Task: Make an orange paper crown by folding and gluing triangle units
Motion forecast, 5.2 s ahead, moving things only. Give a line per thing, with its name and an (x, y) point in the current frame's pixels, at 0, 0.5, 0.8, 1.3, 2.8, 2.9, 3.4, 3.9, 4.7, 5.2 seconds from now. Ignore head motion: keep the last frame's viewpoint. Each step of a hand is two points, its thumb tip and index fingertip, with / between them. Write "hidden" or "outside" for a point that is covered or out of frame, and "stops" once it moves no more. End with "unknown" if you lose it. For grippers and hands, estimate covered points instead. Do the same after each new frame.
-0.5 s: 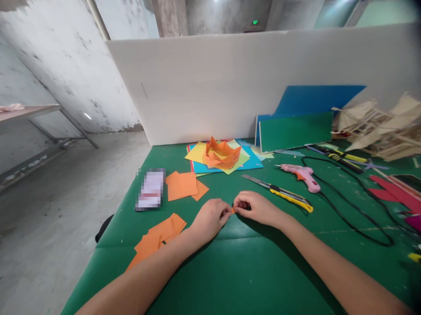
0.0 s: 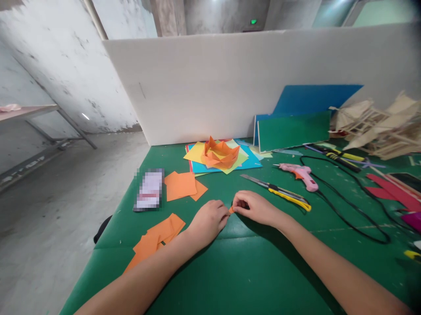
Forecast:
small folded orange paper unit: (231, 211) (233, 209) (233, 208) (232, 210) (231, 211) (230, 211) (231, 211) (229, 201) (222, 182) (217, 175)
left hand: (229, 215)/(228, 220) (229, 215)/(232, 217) (228, 216)/(233, 219) (221, 216)/(226, 220) (222, 219)/(227, 223) (222, 222)/(225, 225) (226, 217)/(225, 218) (226, 199)/(225, 203) (210, 177)/(210, 171) (205, 170)/(205, 172)
right hand: (234, 208)/(237, 210) (234, 208)/(237, 207) (234, 207)/(234, 203) (235, 208)/(232, 205) (234, 207)/(233, 208) (235, 207)/(235, 208) (238, 209)/(232, 208) (234, 199)/(229, 200) (229, 184)/(224, 183) (219, 177)/(220, 180)

